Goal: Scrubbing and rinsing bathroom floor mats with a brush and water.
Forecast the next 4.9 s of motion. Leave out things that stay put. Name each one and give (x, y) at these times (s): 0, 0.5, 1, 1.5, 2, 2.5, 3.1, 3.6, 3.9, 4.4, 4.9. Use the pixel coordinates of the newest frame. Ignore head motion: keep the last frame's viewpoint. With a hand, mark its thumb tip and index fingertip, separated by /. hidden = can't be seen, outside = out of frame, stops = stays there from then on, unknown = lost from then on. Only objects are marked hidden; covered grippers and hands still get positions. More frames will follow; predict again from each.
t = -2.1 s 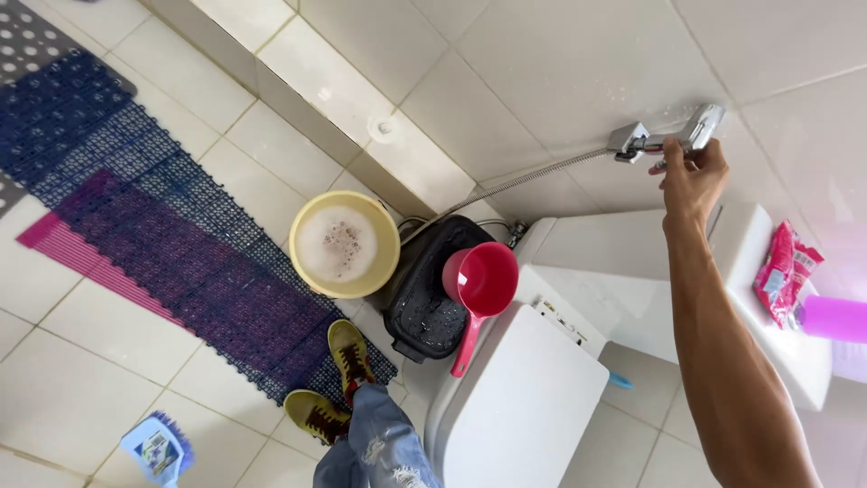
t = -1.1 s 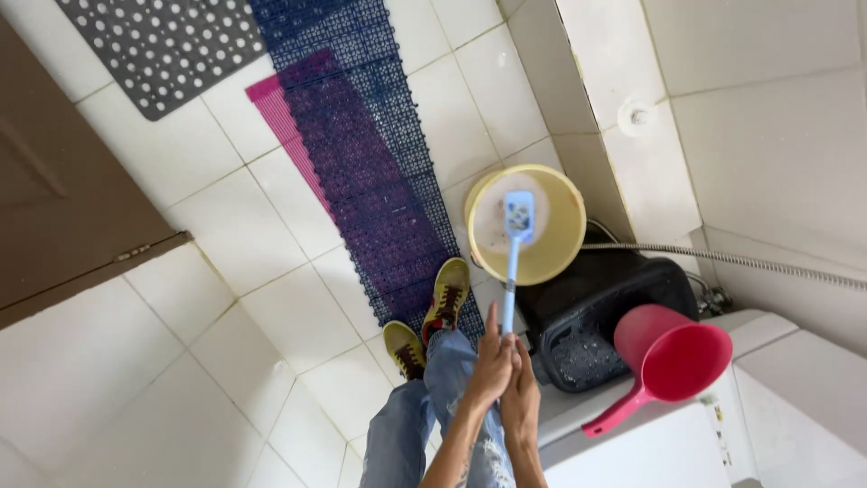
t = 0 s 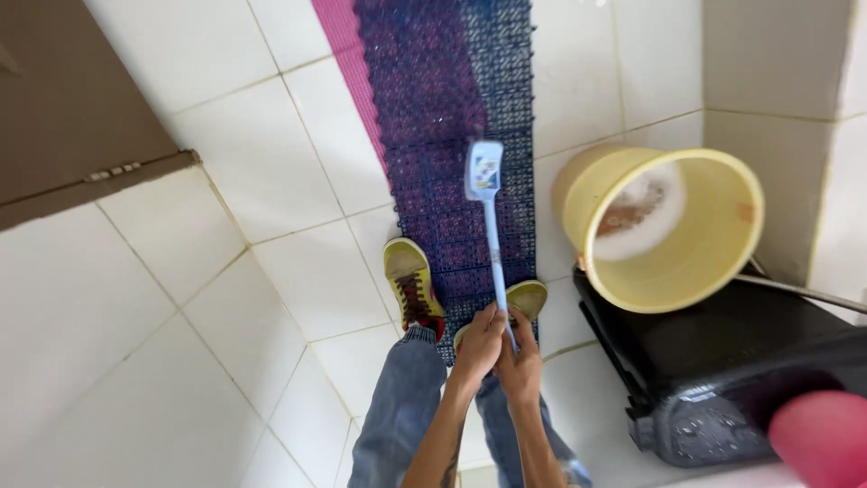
light blue long-handled scrub brush: (493, 247) (456, 175) (423, 126) (421, 142) (499, 75) (519, 37) (507, 79) (506, 258) (506, 176) outside (484, 145)
left hand: (506, 317)/(505, 310) (471, 230)/(477, 238) (461, 192)/(457, 197) (448, 209)/(451, 224) (505, 132)/(510, 161) (528, 98)/(534, 109) (522, 156)/(517, 167) (514, 306)/(518, 322) (512, 229)/(519, 241) outside/(512, 9) (494, 199)/(493, 206)
right hand: (502, 335)/(509, 310) (468, 243)/(466, 226) (465, 202)/(461, 196) (448, 225)/(444, 215) (500, 160)/(497, 160) (521, 114)/(526, 110) (521, 174)/(518, 168) (513, 330)/(514, 323) (520, 254)/(519, 251) (507, 46)/(503, 55) (504, 235)/(503, 229)

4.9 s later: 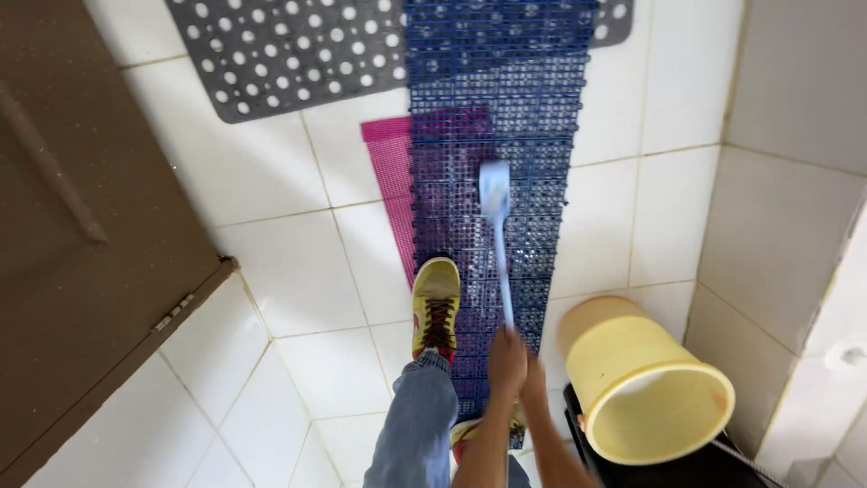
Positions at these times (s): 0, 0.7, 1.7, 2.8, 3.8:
light blue long-handled scrub brush: (503, 264) (454, 164) (494, 172) (521, 235) (462, 345)
left hand: (510, 327)/(507, 325) (475, 243)/(468, 244) (517, 256)/(514, 262) (520, 315)/(514, 314) (478, 382)/(483, 392)
right hand: (512, 348)/(511, 338) (473, 271)/(476, 271) (517, 286)/(512, 295) (511, 344)/(514, 346) (485, 405)/(484, 406)

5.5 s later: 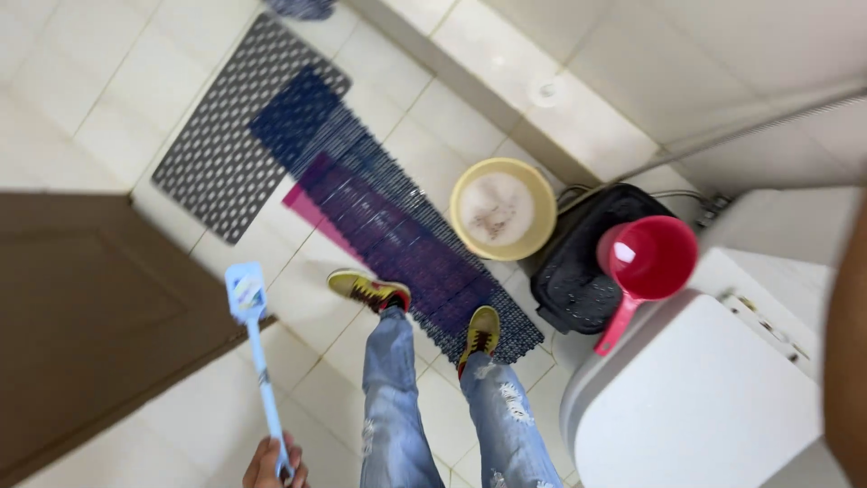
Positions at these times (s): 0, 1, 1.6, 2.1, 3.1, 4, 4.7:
light blue long-handled scrub brush: (263, 377) (320, 445) (399, 382) (415, 379) (386, 400) (365, 352) (338, 316)
chrome bidet sprayer with hose: hidden (451, 366) (481, 348) (478, 350) (473, 352) (410, 289) (370, 250)
left hand: (271, 438)/(285, 436) (337, 487)/(354, 487) (408, 413)/(417, 414) (421, 399)/(434, 401) (394, 419)/(407, 419) (369, 371)/(383, 373) (340, 333)/(354, 338)
right hand: (846, 56)/outside (456, 378)/(448, 354) (496, 356)/(482, 342) (490, 354)/(480, 342) (482, 358)/(473, 339) (409, 299)/(410, 281) (369, 258)/(370, 244)

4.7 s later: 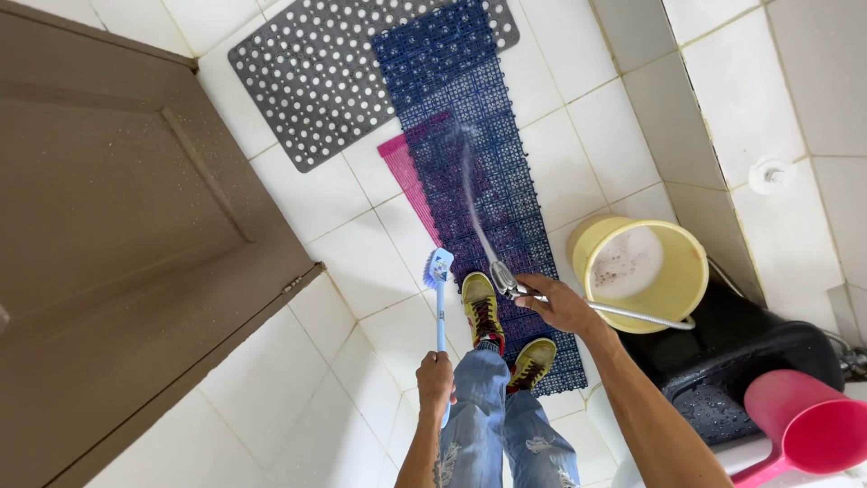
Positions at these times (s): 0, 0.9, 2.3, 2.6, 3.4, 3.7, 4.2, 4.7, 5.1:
light blue long-handled scrub brush: (440, 332) (445, 323) (451, 300) (454, 304) (483, 373) (491, 383) (489, 390) (483, 398) (481, 396)
chrome bidet sprayer with hose: (516, 287) (520, 282) (533, 303) (542, 302) (581, 351) (580, 369) (585, 374) (559, 384) (556, 374)
left hand: (441, 355)/(450, 362) (445, 347)/(453, 355) (450, 327)/(459, 333) (454, 328)/(465, 336) (489, 399)/(497, 404) (498, 406)/(508, 412) (497, 417)/(506, 422) (490, 423)/(499, 430) (488, 422)/(498, 425)
right hand: (517, 300)/(514, 278) (523, 300)/(521, 271) (537, 317)/(533, 289) (544, 323)/(542, 295) (585, 368)/(582, 346) (590, 385)/(583, 363) (598, 383)/(591, 375) (573, 392)/(562, 379) (569, 388)/(562, 366)

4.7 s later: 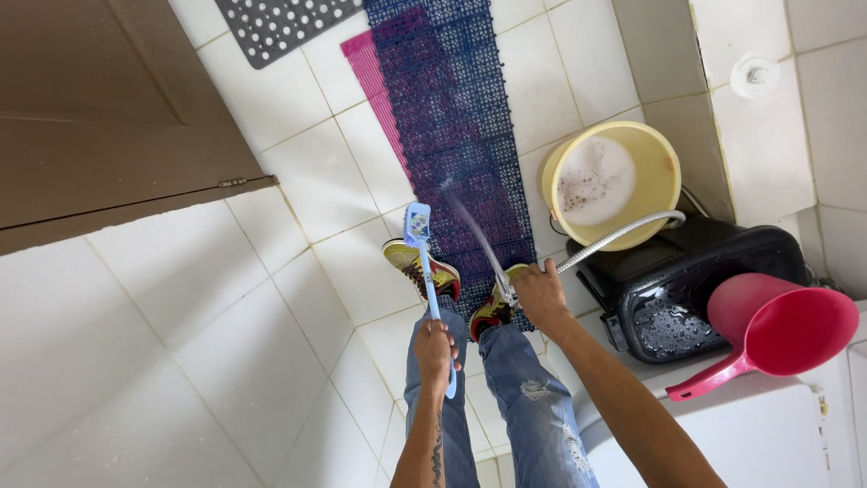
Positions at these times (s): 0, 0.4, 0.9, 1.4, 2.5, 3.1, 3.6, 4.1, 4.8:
light blue long-handled scrub brush: (432, 297) (430, 293) (433, 292) (435, 288) (442, 287) (435, 287) (436, 285) (433, 286) (442, 273)
chrome bidet sprayer with hose: (516, 293) (514, 277) (519, 262) (520, 242) (521, 254) (536, 247) (550, 220) (560, 208) (549, 218)
left hand: (437, 323)/(447, 331) (435, 320)/(446, 324) (440, 319)/(450, 324) (441, 317)/(453, 322) (446, 315)/(457, 318) (441, 313)/(453, 319) (442, 314)/(454, 319) (443, 311)/(455, 315) (448, 299)/(458, 303)
right hand: (531, 300)/(520, 288) (526, 292)/(520, 269) (529, 274)/(521, 252) (526, 263)/(521, 236) (532, 275)/(523, 252) (534, 265)/(540, 244) (543, 239)/(549, 220) (568, 222)/(564, 192) (564, 228)/(541, 202)

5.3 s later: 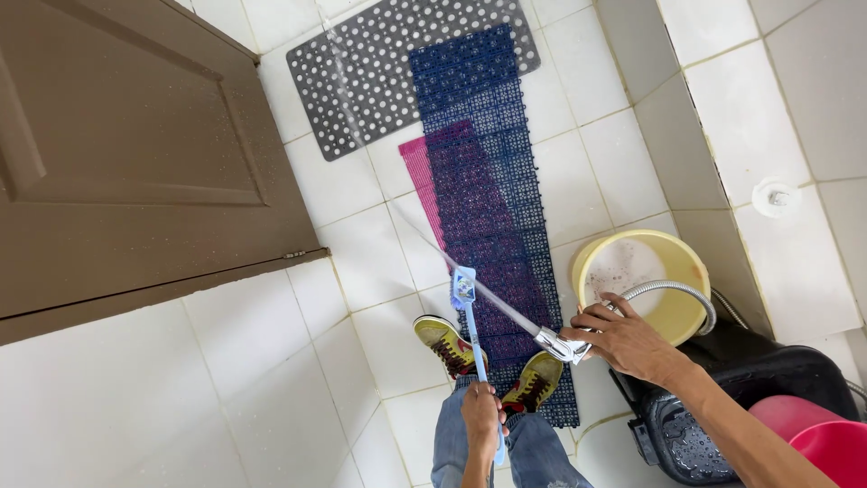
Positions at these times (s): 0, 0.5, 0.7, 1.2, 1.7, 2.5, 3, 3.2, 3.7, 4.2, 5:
light blue long-handled scrub brush: (480, 362) (488, 372) (484, 371) (486, 370) (488, 371) (488, 358) (488, 356) (488, 351) (504, 331) (528, 315) (350, 312)
chrome bidet sprayer with hose: (569, 347) (557, 341) (555, 333) (557, 323) (557, 322) (572, 301) (616, 277) (622, 287) outside outside hidden
left hand: (484, 386)/(492, 392) (492, 397)/(501, 400) (489, 397)/(499, 400) (490, 396)/(500, 399) (491, 396)/(500, 401) (490, 383)/(499, 389) (490, 382)/(498, 387) (487, 377)/(494, 382) (498, 358)/(502, 367) (513, 344)/(517, 353) (351, 339)/(363, 344)
right hand: (589, 355)/(559, 329) (577, 352)/(549, 326) (577, 347)/(551, 317) (575, 334)/(556, 305) (574, 333)/(559, 304) (593, 317)/(577, 284) (624, 300)/(622, 269) (628, 308)/(622, 274) outside outside (780, 345)/(776, 329)

